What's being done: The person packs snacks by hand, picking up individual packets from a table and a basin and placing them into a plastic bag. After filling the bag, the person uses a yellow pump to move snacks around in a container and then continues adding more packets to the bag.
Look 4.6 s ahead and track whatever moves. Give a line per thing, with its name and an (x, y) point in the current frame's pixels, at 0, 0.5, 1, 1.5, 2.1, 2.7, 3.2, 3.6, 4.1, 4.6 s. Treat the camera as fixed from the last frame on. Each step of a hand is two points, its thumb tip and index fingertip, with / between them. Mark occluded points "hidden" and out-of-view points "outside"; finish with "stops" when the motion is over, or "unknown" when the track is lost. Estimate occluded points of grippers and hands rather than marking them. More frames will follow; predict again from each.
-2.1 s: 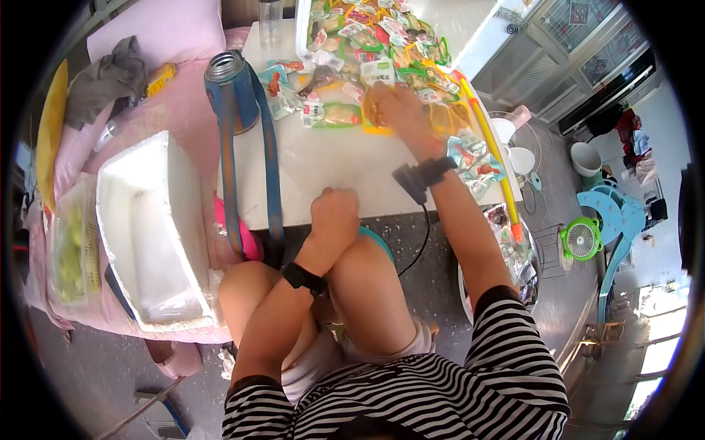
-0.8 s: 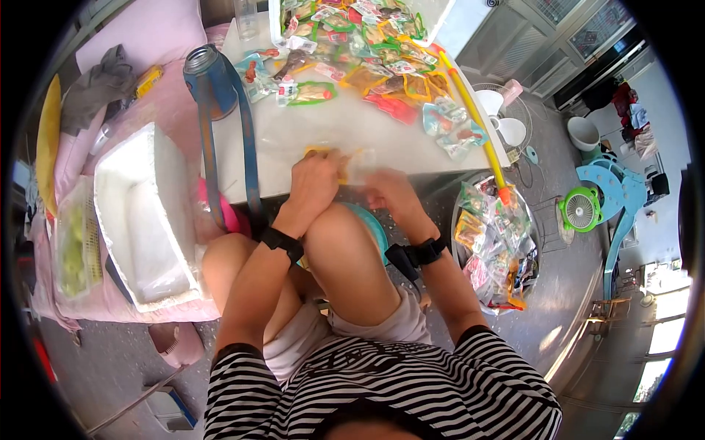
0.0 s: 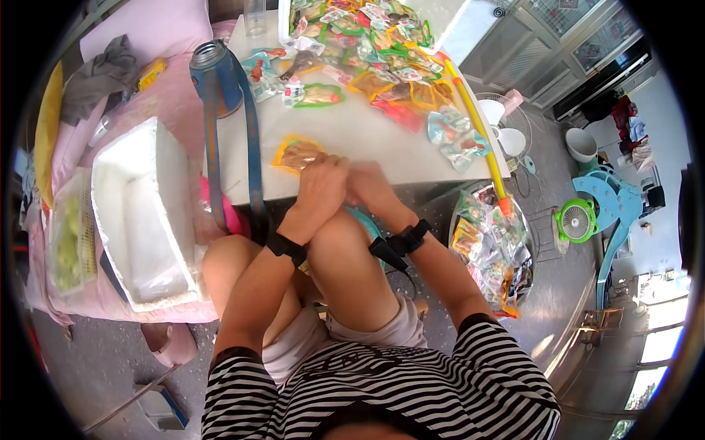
yellow-edged snack packet: (302, 156) (312, 134) (307, 138) (306, 139) (309, 141) (305, 148) (306, 150) (311, 152) (307, 151) (296, 151)
yellow-edged snack packet: (370, 86) (370, 86) (370, 86) (367, 86) (348, 119) (355, 136) (423, 173) (387, 190) (375, 198) (323, 147)
clear plastic bag: (304, 153) (313, 136) (311, 136) (310, 139) (313, 142) (309, 148) (313, 148) (318, 150) (312, 149) (312, 147)
left hand: (341, 172)/(343, 165) (327, 178)/(331, 168) (336, 172)/(337, 169) (341, 178)/(340, 176) (343, 184)/(343, 183) (338, 184)/(339, 184) (342, 168)/(341, 165) (347, 180)/(347, 172) (345, 179)/(349, 169) (342, 177)/(350, 165)
right hand: (344, 176)/(341, 183) (341, 159)/(336, 164) (360, 140)/(363, 150) (373, 94)/(379, 96) (350, 116)/(349, 99) (365, 130)/(360, 113) (451, 167)/(455, 170) (417, 188)/(420, 192) (400, 196)/(402, 199) (363, 173)/(358, 164)

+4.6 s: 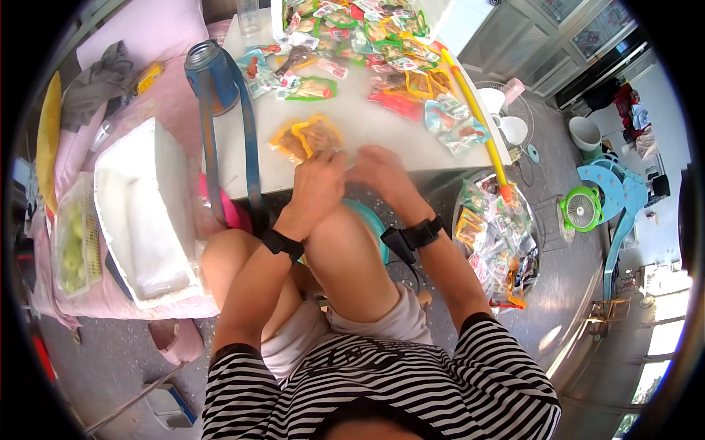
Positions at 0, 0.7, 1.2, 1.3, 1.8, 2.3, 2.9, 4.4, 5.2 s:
yellow-edged snack packet: (290, 143) (291, 140) (293, 137) (293, 137) (292, 140) (290, 137) (285, 138) hidden (434, 320)
yellow-edged snack packet: (318, 139) (308, 132) (310, 127) (311, 127) (307, 127) (309, 127) (299, 128) hidden (440, 323)
yellow-edged snack packet: (419, 85) (419, 85) (419, 85) (419, 85) (410, 84) (404, 165) (343, 169) hidden (448, 326)
clear plastic bag: (306, 139) (303, 136) (302, 134) (304, 134) (302, 136) (302, 132) (297, 136) (319, 127) (425, 313)
left hand: (337, 168)/(344, 155) (334, 166)/(339, 153) (332, 165)/(334, 156) (336, 166)/(335, 160) (330, 172)/(332, 169) (337, 162)/(332, 165) (337, 167)/(341, 157) (319, 159)/(322, 148) (486, 319)/(489, 316)
right hand: (358, 163)/(353, 154) (343, 177)/(335, 173) (380, 140)/(378, 139) (402, 121)/(401, 121) (406, 85)/(407, 82) (419, 149)/(413, 153) (350, 153)/(348, 155) (375, 108)/(367, 108) (490, 327)/(492, 314)

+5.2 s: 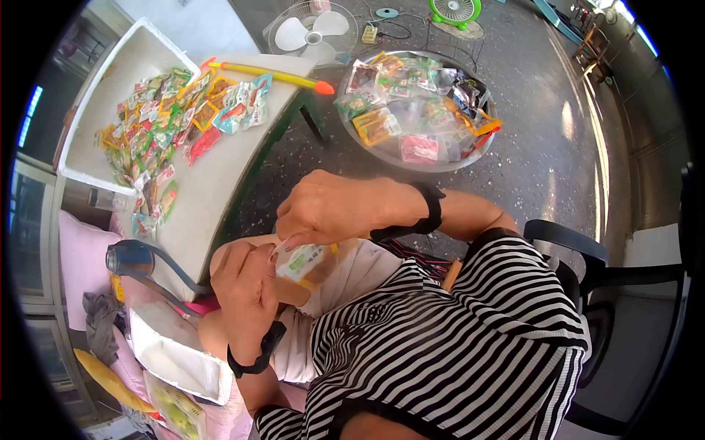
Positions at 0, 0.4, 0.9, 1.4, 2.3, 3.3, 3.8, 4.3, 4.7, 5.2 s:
yellow-edged snack packet: (308, 265) (357, 230) (431, 78) (436, 119) hidden hidden hidden hidden hidden hidden
yellow-edged snack packet: (308, 265) (357, 230) (431, 78) (436, 119) hidden hidden hidden hidden hidden hidden
yellow-edged snack packet: (308, 265) (358, 228) (431, 78) (436, 119) hidden hidden hidden hidden hidden hidden
clear plastic bag: (308, 263) (357, 228) (432, 74) (435, 119) stops
clear plastic bag: hidden hidden hidden hidden hidden (158, 233) (191, 224) (176, 237) (172, 233) (178, 231)
left hand: (266, 254)/(269, 248) (322, 221)/(325, 213) (278, 227)/(279, 220) (217, 295)/(217, 291) (203, 369)/(200, 370) (167, 248)/(163, 251) (200, 226)/(202, 228) (189, 234)/(192, 236) (191, 234)/(187, 234) (191, 243)/(191, 244)
right hand: (294, 250)/(297, 233) (368, 189)/(367, 184) (442, 57)/(438, 60) (453, 167)/(455, 167) (380, 171)/(382, 174) (175, 230)/(182, 235) (188, 211)/(199, 214) (190, 219)/(198, 222) (188, 210)/(193, 205) (196, 209)/(198, 203)

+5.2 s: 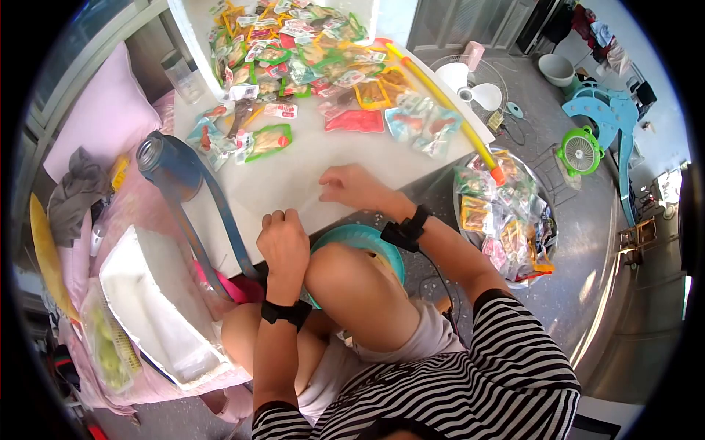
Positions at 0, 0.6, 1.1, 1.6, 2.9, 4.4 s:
yellow-edged snack packet: (372, 93) (369, 90) (370, 80) (373, 162) (342, 208) (276, 193)
left hand: (292, 224)/(292, 225) (307, 221)/(301, 224) (306, 221)/(301, 225) (291, 222)/(290, 224) (300, 218)/(297, 222) (300, 225)/(297, 209)
right hand: (325, 191)/(329, 184) (363, 89)/(374, 89) (389, 94)/(386, 84) (383, 179)/(375, 178) (350, 206)/(347, 202) (315, 231)/(307, 214)

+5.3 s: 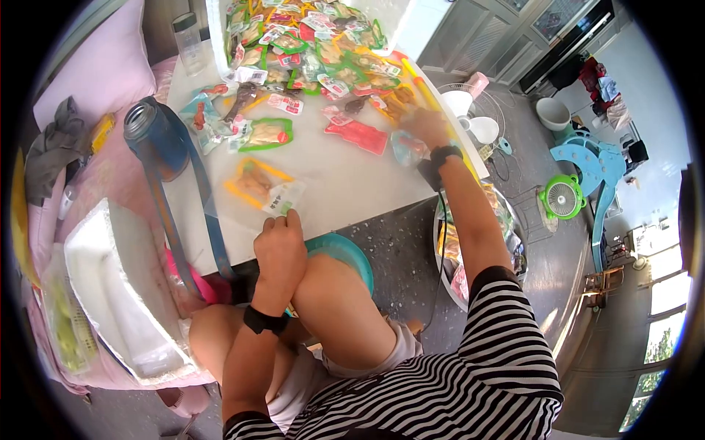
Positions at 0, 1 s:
yellow-edged snack packet: (397, 106) (345, 231)
right hand: (403, 128)/(414, 117) (368, 212)/(363, 205)

